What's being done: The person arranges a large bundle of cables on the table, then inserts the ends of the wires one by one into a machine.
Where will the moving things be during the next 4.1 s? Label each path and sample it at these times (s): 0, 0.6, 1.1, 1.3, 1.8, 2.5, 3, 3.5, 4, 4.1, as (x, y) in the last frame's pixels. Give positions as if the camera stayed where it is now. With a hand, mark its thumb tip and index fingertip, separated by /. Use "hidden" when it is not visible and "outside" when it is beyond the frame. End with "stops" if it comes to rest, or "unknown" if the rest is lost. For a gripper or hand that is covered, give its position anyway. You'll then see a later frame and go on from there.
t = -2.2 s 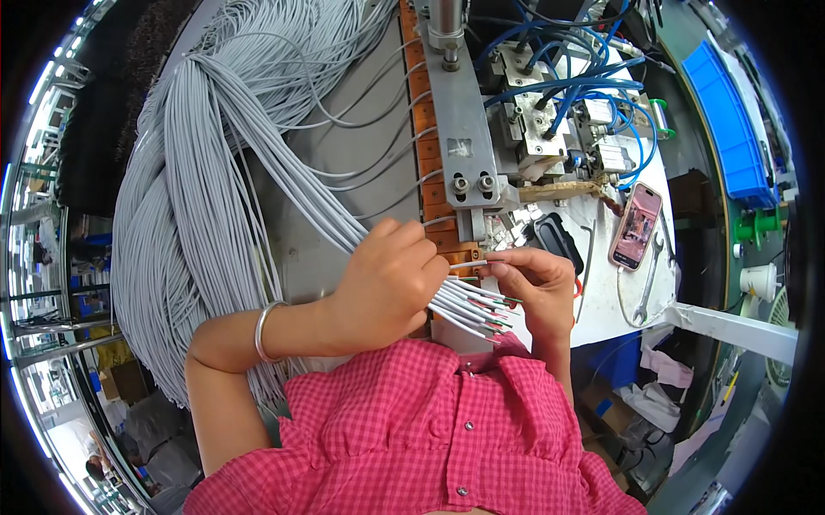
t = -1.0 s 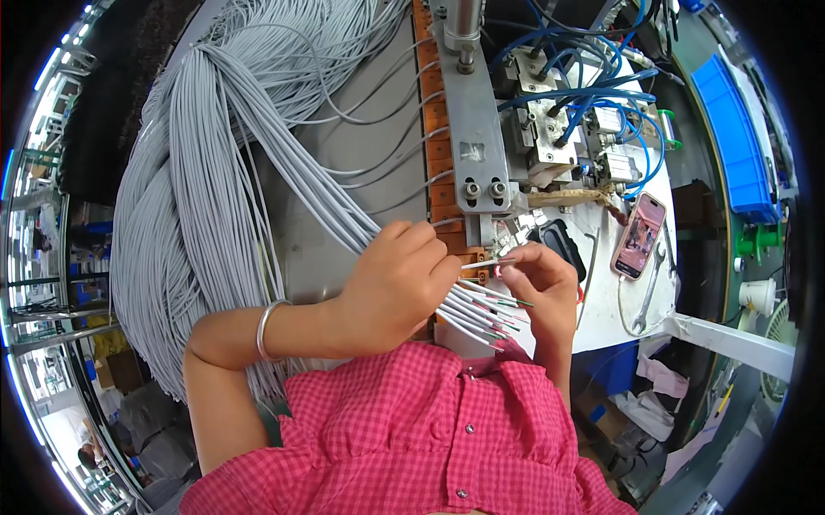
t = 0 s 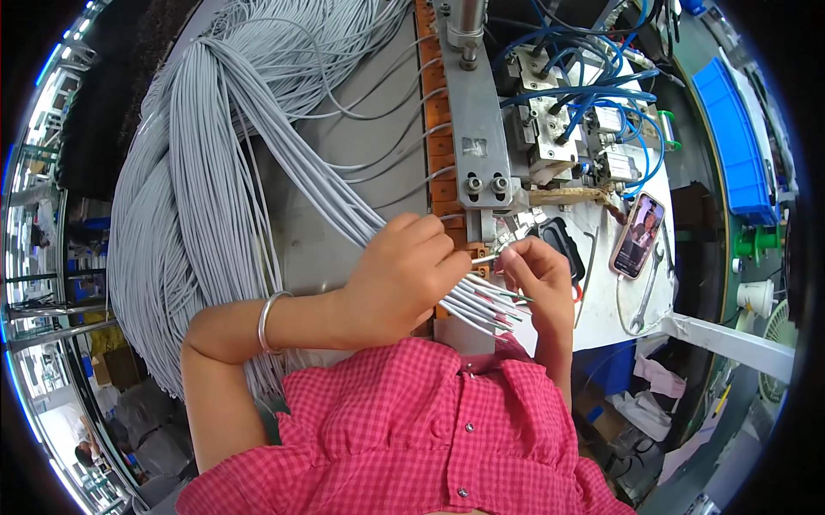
right hand: (501, 256)/(502, 261) (493, 274)/(492, 258) (494, 282)/(488, 276) (496, 274)/(492, 268) (500, 272)/(501, 273) (502, 265)/(503, 257) (505, 271)/(504, 265) (506, 277)/(503, 270) (506, 258)/(507, 266) (504, 255)/(505, 263)

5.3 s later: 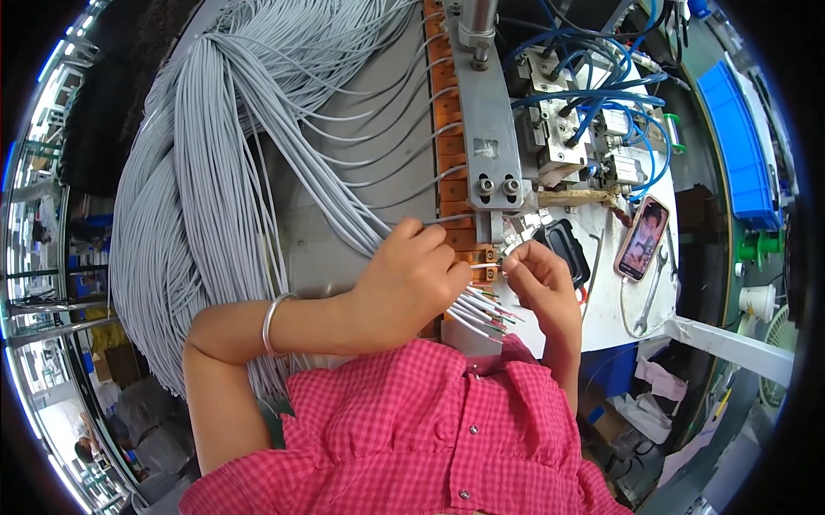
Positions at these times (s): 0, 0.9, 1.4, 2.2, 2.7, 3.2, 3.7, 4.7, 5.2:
left hand: (439, 287)/(444, 278) (431, 296)/(452, 270) (441, 294)/(449, 274) (426, 294)/(446, 277) (424, 289)/(457, 266) (434, 292)/(451, 273) (439, 291)/(446, 274) (437, 284)/(458, 271) (433, 283)/(457, 269)
right hand: (507, 259)/(509, 268) (509, 260)/(507, 258) (510, 269)/(507, 262) (504, 262)/(505, 270) (494, 276)/(493, 267) (507, 275)/(503, 268) (506, 271)/(508, 261) (508, 258)/(510, 262) (508, 265)/(510, 257)

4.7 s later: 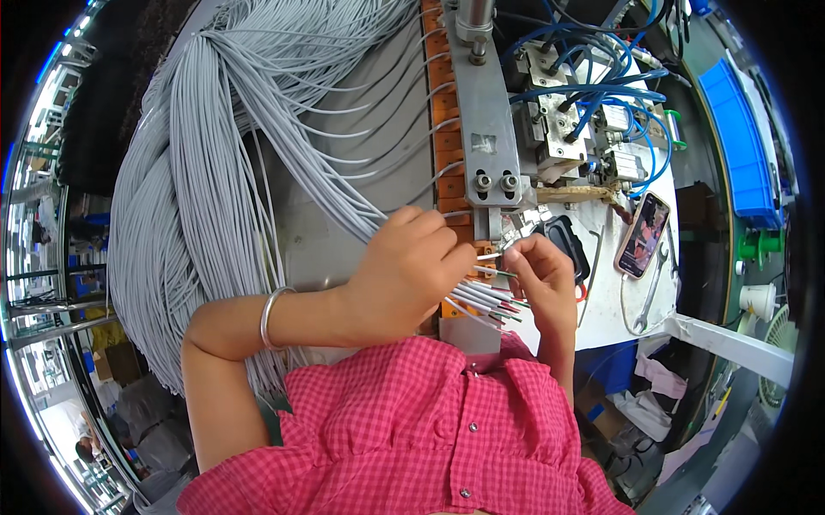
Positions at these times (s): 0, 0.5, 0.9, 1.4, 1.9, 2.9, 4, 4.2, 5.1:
handful of grey cables: (326, 188) (327, 192) (327, 190) (327, 187) (329, 188) (318, 194) (322, 199) (308, 191) (328, 184)
left hand: (433, 281)/(454, 268) (429, 280)/(453, 266) (429, 286)/(455, 267) (438, 286)/(458, 269) (443, 282)/(459, 270) (430, 289)/(453, 272) (431, 279)/(445, 273) (397, 278)/(407, 271) (427, 282)/(446, 268)
right hand: (506, 254)/(507, 259) (505, 261)/(507, 253) (499, 273)/(501, 263) (505, 289)/(503, 283) (512, 252)/(513, 259) (509, 265)/(509, 259) (506, 257)/(505, 261) (515, 257)/(517, 252) (496, 286)/(492, 278)

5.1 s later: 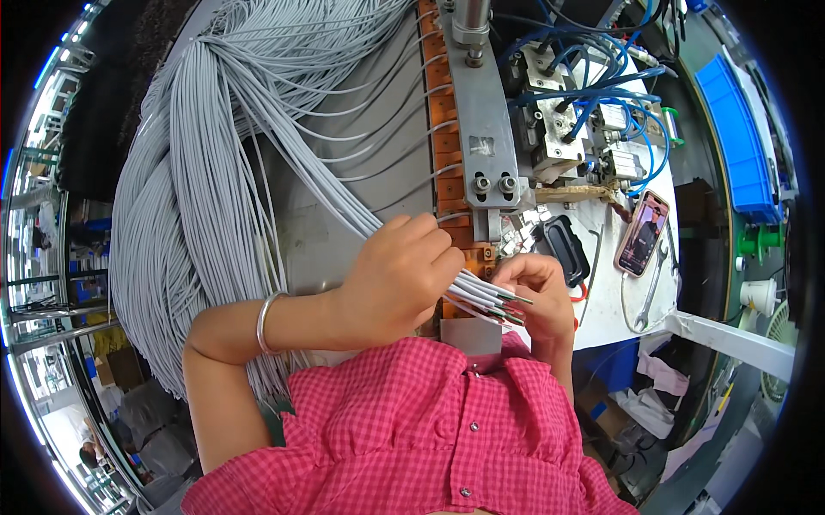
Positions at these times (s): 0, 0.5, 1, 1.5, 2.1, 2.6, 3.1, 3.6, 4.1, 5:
right hand: (496, 286)/(492, 278) (506, 257)/(508, 262) (506, 262)/(508, 254) (506, 260)/(506, 256) (507, 266)/(512, 267) (505, 267)/(506, 260) (507, 270)/(507, 264) (509, 267)/(513, 268) (508, 261)/(508, 255) (501, 286)/(500, 283)

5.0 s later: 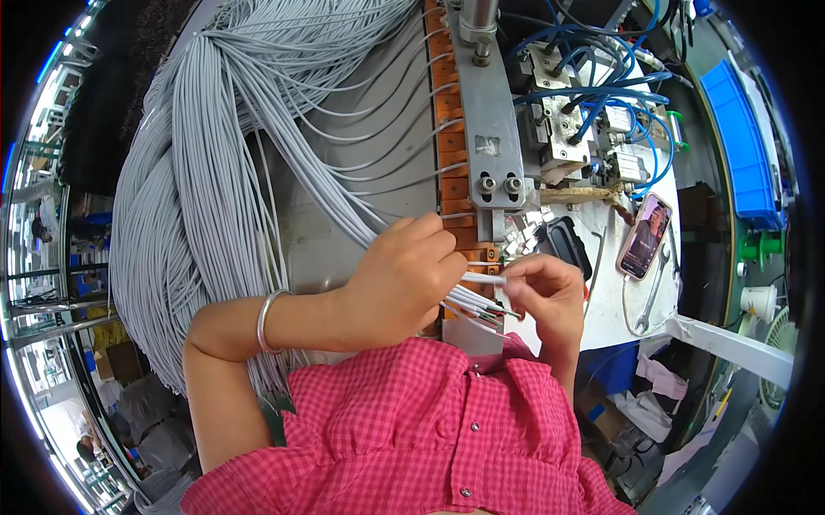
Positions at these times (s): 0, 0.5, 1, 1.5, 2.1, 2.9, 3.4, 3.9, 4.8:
left hand: (433, 288)/(446, 276) (449, 295)/(465, 278) (429, 290)/(448, 275) (441, 287)/(453, 271) unknown
right hand: (501, 286)/(500, 283) (517, 268)/(521, 275) (509, 260)/(509, 268) (514, 265)/(513, 258) (514, 268)/(512, 259) (521, 256)/(523, 264) (516, 268)/(518, 262) (517, 281)/(518, 279) (522, 252)/(520, 260)

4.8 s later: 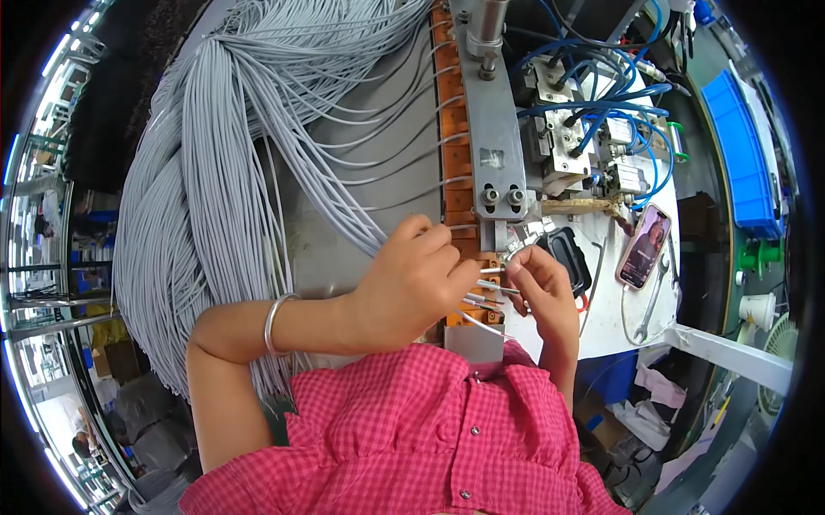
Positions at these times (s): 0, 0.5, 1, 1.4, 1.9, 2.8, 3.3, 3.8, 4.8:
handful of grey cables: (330, 197) (332, 199) (327, 192) (331, 189) (331, 191) (334, 190) (347, 189) stops
right hand: (516, 263)/(514, 271) (505, 285)/(504, 273) (513, 275)/(514, 269) (515, 275)/(519, 272) (514, 265)/(514, 273) (513, 275)/(511, 268) (515, 278)/(518, 277) (520, 266)/(522, 272) (518, 267)/(522, 276)

